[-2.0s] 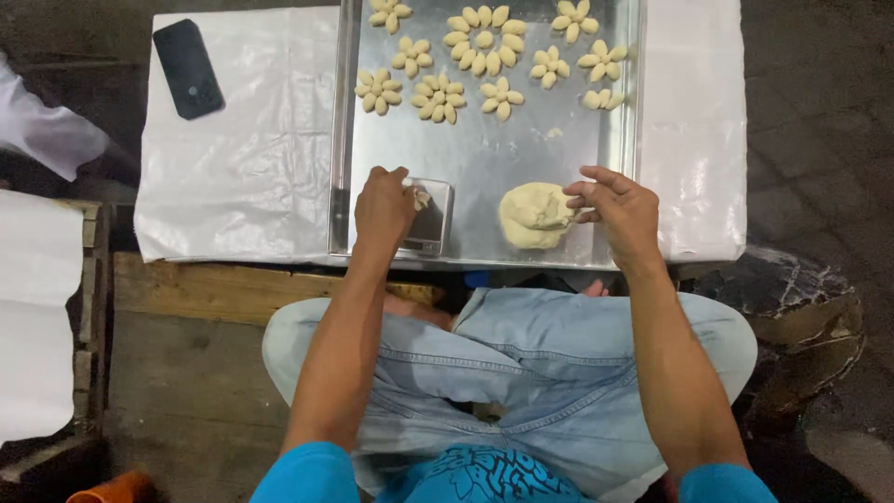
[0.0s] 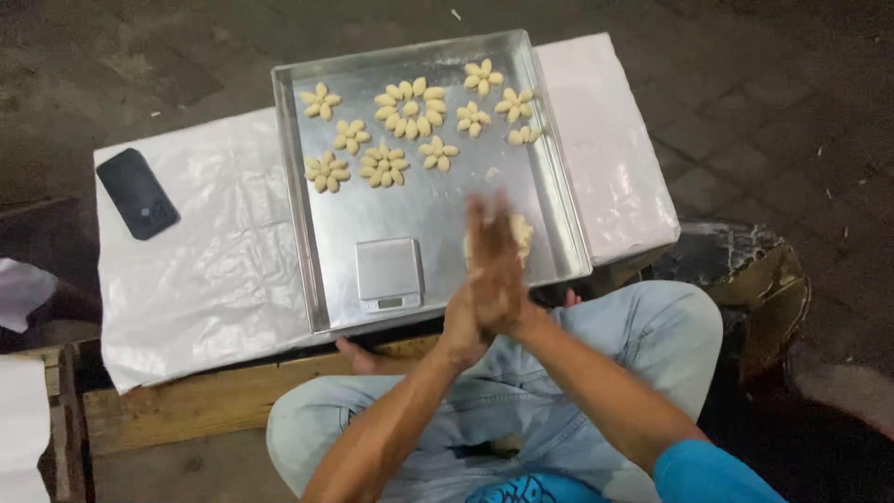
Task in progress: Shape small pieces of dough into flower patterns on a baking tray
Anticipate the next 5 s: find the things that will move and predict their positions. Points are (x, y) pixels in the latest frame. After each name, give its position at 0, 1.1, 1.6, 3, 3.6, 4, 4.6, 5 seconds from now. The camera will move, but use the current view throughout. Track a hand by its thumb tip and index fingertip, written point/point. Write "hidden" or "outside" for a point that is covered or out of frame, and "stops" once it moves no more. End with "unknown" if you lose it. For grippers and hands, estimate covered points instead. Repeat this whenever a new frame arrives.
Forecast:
small dough petal: hidden hidden hidden (434, 266) (492, 246) (506, 157) (518, 142) (519, 141)
left hand: (459, 262)/(490, 233) (455, 267)/(490, 238) (437, 254)/(472, 223) (369, 234)/(430, 188) (487, 243)/(487, 228) (505, 161)/(503, 153) (517, 136)/(514, 136) (520, 146)/(515, 136)
right hand: (457, 263)/(468, 204) (414, 356)/(409, 285) (439, 306)/(437, 241) (435, 259)/(440, 233) (491, 250)/(492, 234) (593, 177)/(594, 171) (601, 164)/(599, 162) (599, 165)/(597, 165)

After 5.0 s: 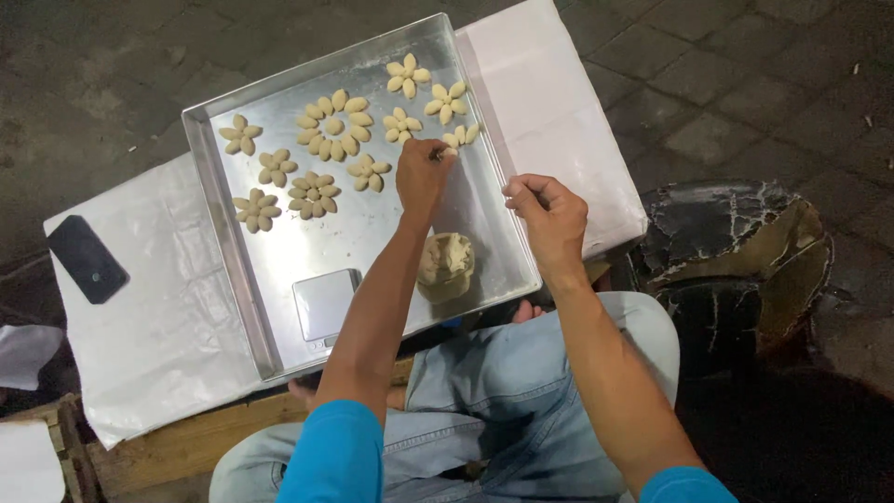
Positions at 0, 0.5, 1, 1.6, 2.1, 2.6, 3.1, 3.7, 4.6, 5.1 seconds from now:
small dough petal: hidden hidden hidden hidden hidden (454, 284) (433, 302) (409, 322) hidden hidden
left hand: (451, 156)/(443, 146) (435, 244)/(414, 212) (442, 286)/(445, 244) (448, 286)/(452, 248) (448, 289)/(451, 254) (455, 288)/(440, 268) (327, 296)/(328, 294) (402, 325)/(403, 315) (419, 363)/(446, 347) (324, 338)/(391, 336)
right hand: (513, 185)/(513, 182) (453, 250)/(458, 223) (453, 255)/(448, 239) (453, 263)/(464, 250) (470, 286)/(475, 272) (478, 277)/(480, 239) (483, 269)/(479, 253) (415, 331)/(416, 311) (315, 472)/(304, 366) (355, 403)/(337, 332)

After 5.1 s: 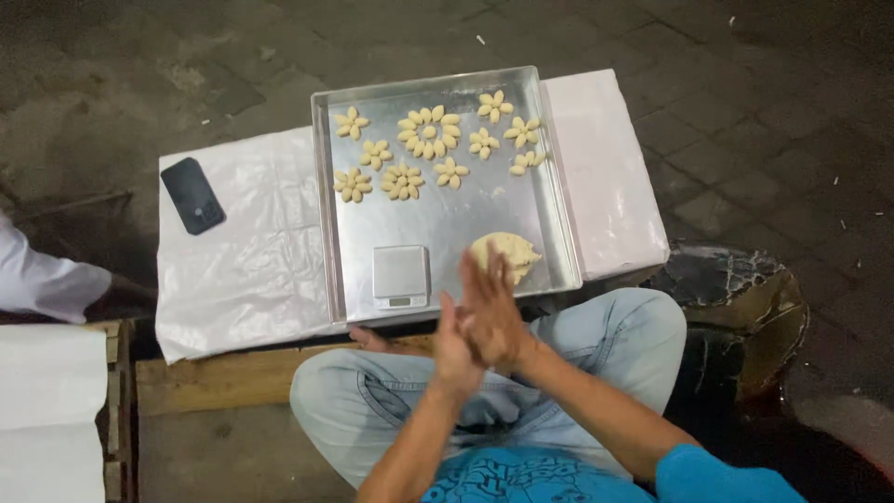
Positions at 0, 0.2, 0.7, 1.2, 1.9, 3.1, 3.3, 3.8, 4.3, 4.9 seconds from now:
small dough petal: hidden hidden hidden hidden hidden (495, 276) (499, 262) (481, 265) (499, 259) (522, 205)
left hand: (446, 263)/(485, 279) (468, 291)/(500, 296) (457, 277)/(488, 281) (458, 274)/(490, 265) (462, 263)/(503, 242) (445, 243)/(502, 222) (436, 239)/(500, 217) (435, 241)/(488, 217) (499, 263)/(496, 247) (477, 257)/(474, 246)
right hand: (460, 317)/(459, 259) (453, 334)/(447, 267) (456, 341)/(457, 278) (484, 285)/(480, 223) (527, 235)/(526, 208) (530, 212)/(530, 188) (511, 232)/(508, 215) (480, 275)/(487, 257) (504, 262)/(502, 253) (524, 210)/(529, 208)

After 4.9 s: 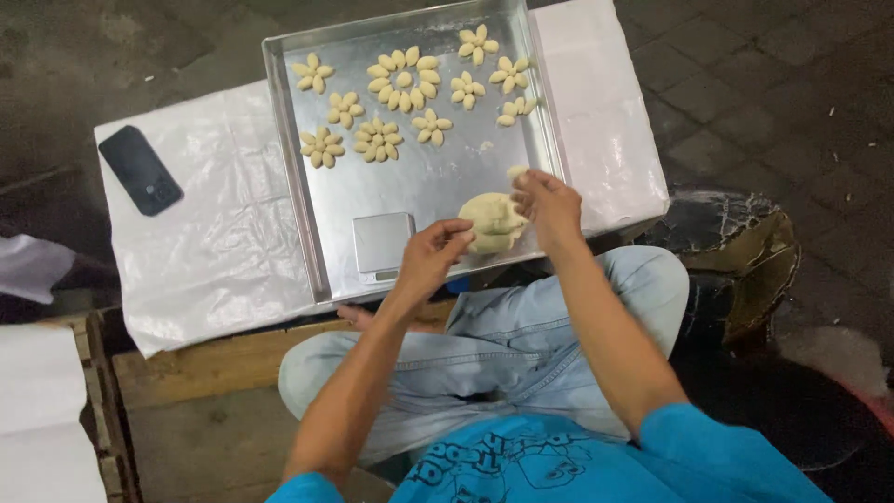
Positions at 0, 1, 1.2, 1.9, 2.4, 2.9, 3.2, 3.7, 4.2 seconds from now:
small dough petal: (517, 173) (509, 129) stops
small dough petal: hidden hidden hidden hidden hidden hidden hidden (441, 219) (386, 241)
left hand: (469, 234)/(466, 221) (457, 230)/(455, 221) (458, 232)/(456, 223) (470, 240)/(460, 215) (501, 263)/(512, 222) (509, 262)/(505, 220) (507, 259)/(499, 215) (441, 225)/(438, 215) (375, 242)/(367, 232)
right hand: (518, 178)/(523, 175) (511, 136)/(520, 128) (509, 134)/(521, 124) (522, 192)/(526, 182) (514, 219)/(524, 207) (521, 232)/(525, 221) (528, 221)/(528, 209) (523, 224)/(522, 205) (551, 225)/(546, 218)

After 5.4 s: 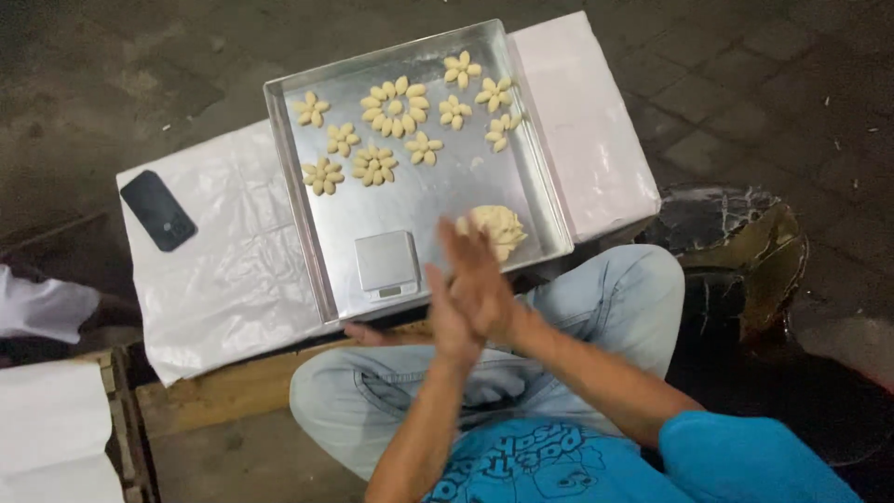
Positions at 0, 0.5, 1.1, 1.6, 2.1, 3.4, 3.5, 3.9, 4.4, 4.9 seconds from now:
small dough petal: hidden hidden hidden hidden hidden hidden hidden (475, 265) (467, 254) (509, 148)
left hand: (447, 267)/(466, 264) (468, 301)/(480, 279) (442, 305)/(463, 288) (460, 355)/(431, 309) (434, 277)/(466, 259) (435, 272)/(461, 233) (434, 259)/(468, 223) (418, 230)/(476, 196) (404, 226)/(439, 198) (406, 230)/(418, 215)
right hand: (439, 279)/(455, 212) (436, 331)/(426, 256) (419, 408)/(391, 334) (442, 317)/(430, 259) (445, 330)/(430, 265) (495, 241)/(479, 189) (499, 240)/(482, 189) (514, 205)/(496, 182) (473, 257)/(479, 244) (508, 155)/(516, 150)

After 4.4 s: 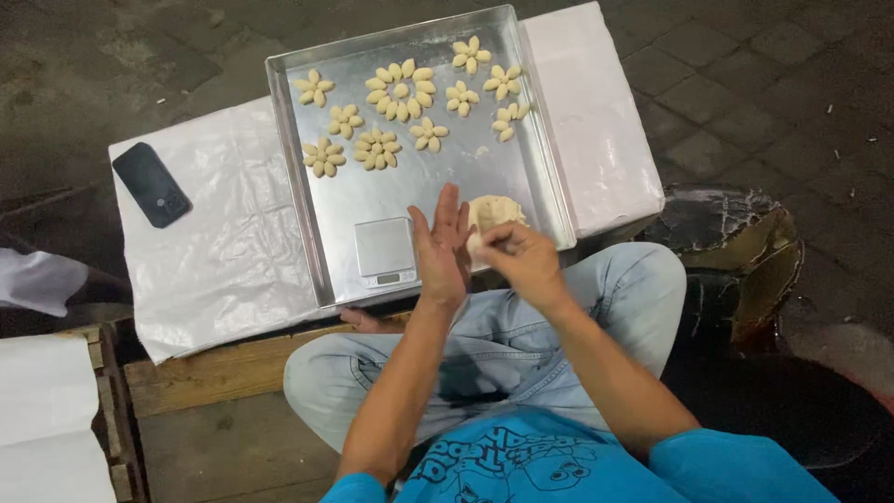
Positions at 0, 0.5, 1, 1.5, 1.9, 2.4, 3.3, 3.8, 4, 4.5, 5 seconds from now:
small dough petal: (475, 243) (518, 135) stops
small dough piece: hidden hidden hidden hidden hidden hidden hidden hidden hidden (502, 241) (476, 233)
left hand: (411, 211)/(446, 184) (412, 215)/(424, 201) (438, 220)/(445, 205) (442, 224)/(444, 208) (449, 226)/(446, 208) (450, 229)/(446, 211) (514, 262)/(510, 223) (517, 262)/(505, 226) (517, 263)/(508, 222) (504, 248)/(500, 233) (476, 228)/(473, 218)
right hand: (479, 246)/(485, 233) (516, 144)/(524, 139) (520, 141)/(523, 137) (532, 146)/(528, 141) (530, 144)/(524, 139) (527, 143)/(523, 135) (519, 223)/(522, 207) (516, 238)/(518, 227) (522, 238)/(526, 228) (521, 239)/(513, 226) (529, 229)/(528, 224)

